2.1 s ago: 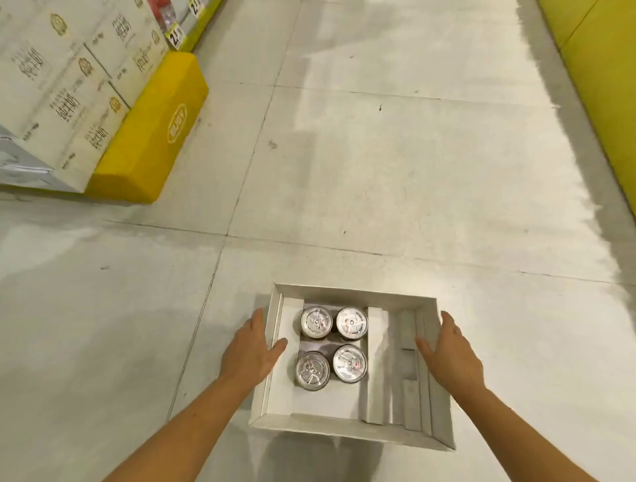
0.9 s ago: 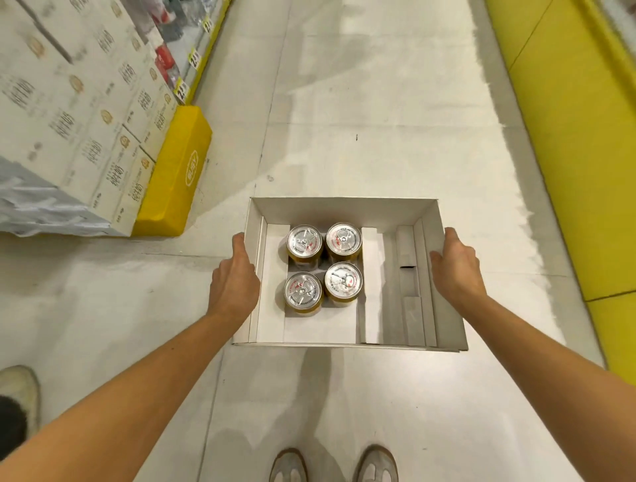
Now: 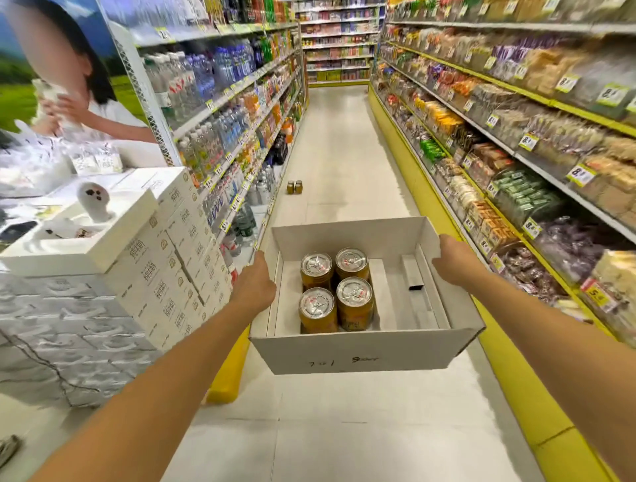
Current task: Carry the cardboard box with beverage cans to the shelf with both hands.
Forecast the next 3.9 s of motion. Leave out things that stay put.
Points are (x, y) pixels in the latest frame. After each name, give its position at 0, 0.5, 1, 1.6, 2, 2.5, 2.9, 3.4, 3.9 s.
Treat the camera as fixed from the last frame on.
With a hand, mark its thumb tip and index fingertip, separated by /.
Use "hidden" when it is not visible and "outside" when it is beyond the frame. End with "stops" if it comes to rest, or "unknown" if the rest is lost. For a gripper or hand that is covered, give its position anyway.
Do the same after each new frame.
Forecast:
white cardboard box: (360, 298) (354, 244) (361, 161) (337, 127) (329, 108) (315, 95) (297, 97) (289, 97) (291, 116)
gold Red Bull can: (318, 312) (322, 246) (341, 164) (323, 128) (318, 109) (309, 97) (294, 100) (289, 101) (294, 119)
gold Red Bull can: (355, 303) (352, 243) (360, 163) (337, 129) (328, 110) (315, 96) (298, 99) (290, 100) (293, 118)
gold Red Bull can: (317, 271) (322, 220) (337, 146) (320, 117) (314, 101) (301, 92) (285, 95) (278, 98) (284, 119)
gold Red Bull can: (352, 266) (350, 217) (356, 144) (334, 116) (324, 100) (308, 88) (291, 92) (282, 94) (285, 114)
left hand: (262, 277)/(262, 255) (276, 223)/(275, 211) (305, 147)/(302, 138) (297, 117)/(295, 110) (297, 103)/(293, 94) (290, 95)/(286, 93) (278, 97)/(274, 96) (277, 98)/(271, 96) (287, 121)/(279, 119)
right hand: (438, 257)/(439, 255) (422, 208)/(424, 206) (406, 135)/(406, 134) (368, 107)/(368, 106) (351, 90)/(350, 90) (326, 80)/(325, 79) (305, 85)/(303, 85) (290, 88)/(287, 88) (288, 108)/(281, 106)

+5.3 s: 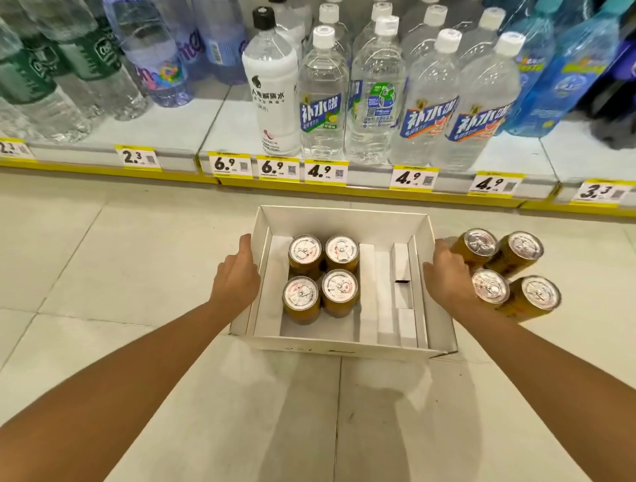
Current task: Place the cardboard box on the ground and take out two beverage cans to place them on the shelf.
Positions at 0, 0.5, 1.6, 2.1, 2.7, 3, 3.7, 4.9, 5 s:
gold Red Bull can: (301, 299) (301, 295) (298, 268) hidden hidden hidden hidden hidden hidden
gold Red Bull can: (340, 292) (338, 288) (353, 268) hidden hidden hidden hidden hidden hidden
left hand: (246, 265)/(249, 240) (299, 295)/(282, 243) (315, 291)/(298, 249) unknown
right hand: (435, 263)/(441, 247) (357, 292)/(361, 257) (334, 288)/(356, 259) unknown

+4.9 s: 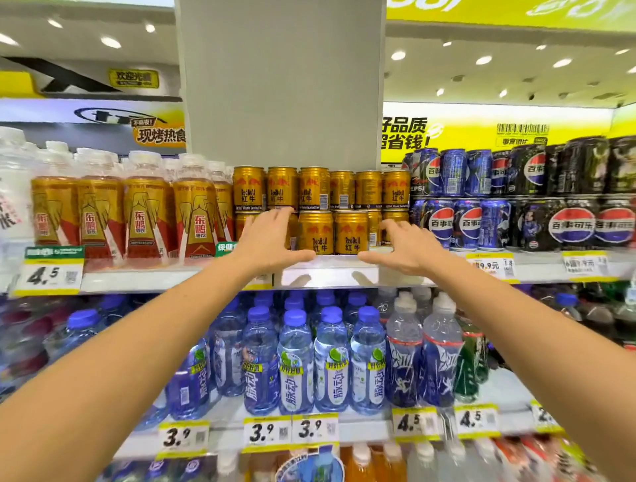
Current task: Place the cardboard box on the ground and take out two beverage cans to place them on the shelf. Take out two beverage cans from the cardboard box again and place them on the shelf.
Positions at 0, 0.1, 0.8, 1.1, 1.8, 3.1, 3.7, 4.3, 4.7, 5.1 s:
gold Red Bull can: outside outside outside outside outside outside outside outside (218, 369) (282, 212)
gold Red Bull can: outside outside outside outside outside outside outside outside (330, 369) (392, 214)
left hand: (315, 255)/(289, 209) (304, 281)/(276, 233) outside outside outside outside outside outside (258, 357)/(235, 316) (306, 192)/(276, 180)
right hand: (359, 258)/(382, 227) (363, 279)/(386, 244) outside outside outside outside outside outside (303, 365)/(325, 326) (372, 207)/(387, 190)

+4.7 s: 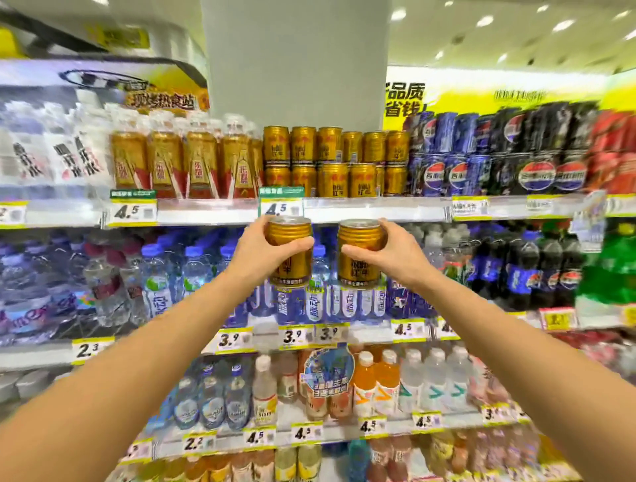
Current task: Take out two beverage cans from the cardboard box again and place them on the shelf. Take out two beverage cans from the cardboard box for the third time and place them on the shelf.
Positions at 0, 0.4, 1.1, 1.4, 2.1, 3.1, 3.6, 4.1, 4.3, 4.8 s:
gold Red Bull can: (290, 251) (316, 159) (307, 168) (306, 181) (312, 179) stops
gold Red Bull can: (360, 252) (398, 160) (392, 179) (391, 182) (391, 177) stops
left hand: (316, 242)/(294, 224) (334, 142)/(308, 135) (322, 155)/(302, 148) (322, 175)/(301, 166) (336, 200)/(314, 161) (389, 472)/(359, 417) outside outside outside outside
right hand: (343, 249)/(354, 230) (383, 155)/(393, 143) (381, 176)/(386, 170) (381, 179)/(385, 172) (362, 181)/(378, 161) (405, 465)/(407, 417) outside outside outside outside

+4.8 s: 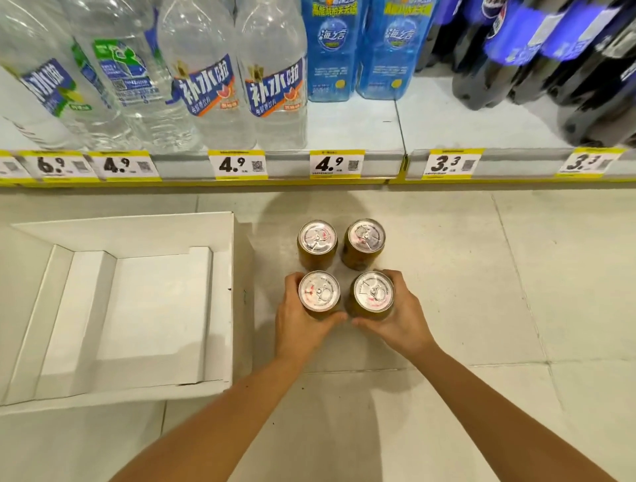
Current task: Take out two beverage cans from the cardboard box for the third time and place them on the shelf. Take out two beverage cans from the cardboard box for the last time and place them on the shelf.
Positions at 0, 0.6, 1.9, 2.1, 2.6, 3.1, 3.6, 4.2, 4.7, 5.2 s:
gold Red Bull can: (319, 294) outside hidden hidden hidden hidden hidden hidden hidden hidden
gold Red Bull can: (371, 295) (532, 106) hidden hidden hidden hidden hidden hidden hidden hidden
left hand: (348, 317)/(311, 279) (402, 152)/(351, 54) unknown
right hand: (346, 324)/(372, 274) (484, 137)/(503, 81) unknown

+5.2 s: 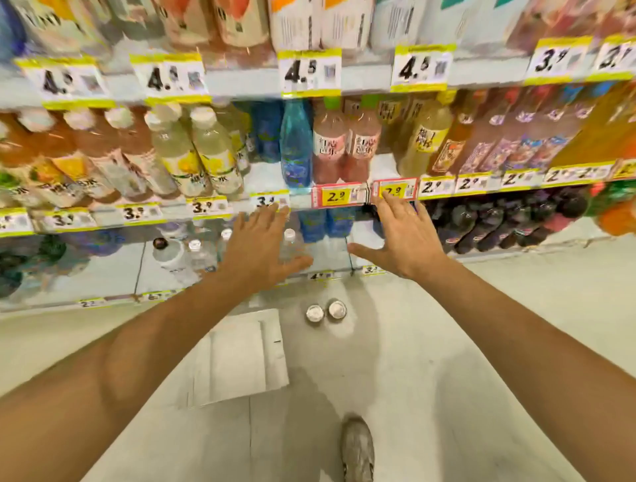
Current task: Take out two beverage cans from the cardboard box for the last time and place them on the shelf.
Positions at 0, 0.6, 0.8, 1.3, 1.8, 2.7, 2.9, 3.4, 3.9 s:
gold Red Bull can: (315, 315) (315, 315) (315, 315) (316, 315) (314, 292) hidden hidden hidden hidden
gold Red Bull can: (337, 311) (337, 311) (337, 311) (336, 311) (347, 288) hidden hidden hidden hidden
left hand: (314, 257)/(285, 206) (324, 320)/(305, 290) (327, 326)/(302, 300) (329, 323)/(311, 308) (327, 297)/(311, 281) unknown
right hand: (348, 245)/(373, 193) (334, 314)/(344, 287) (331, 325)/(341, 296) (328, 323)/(337, 304) (336, 294)/(348, 277) unknown

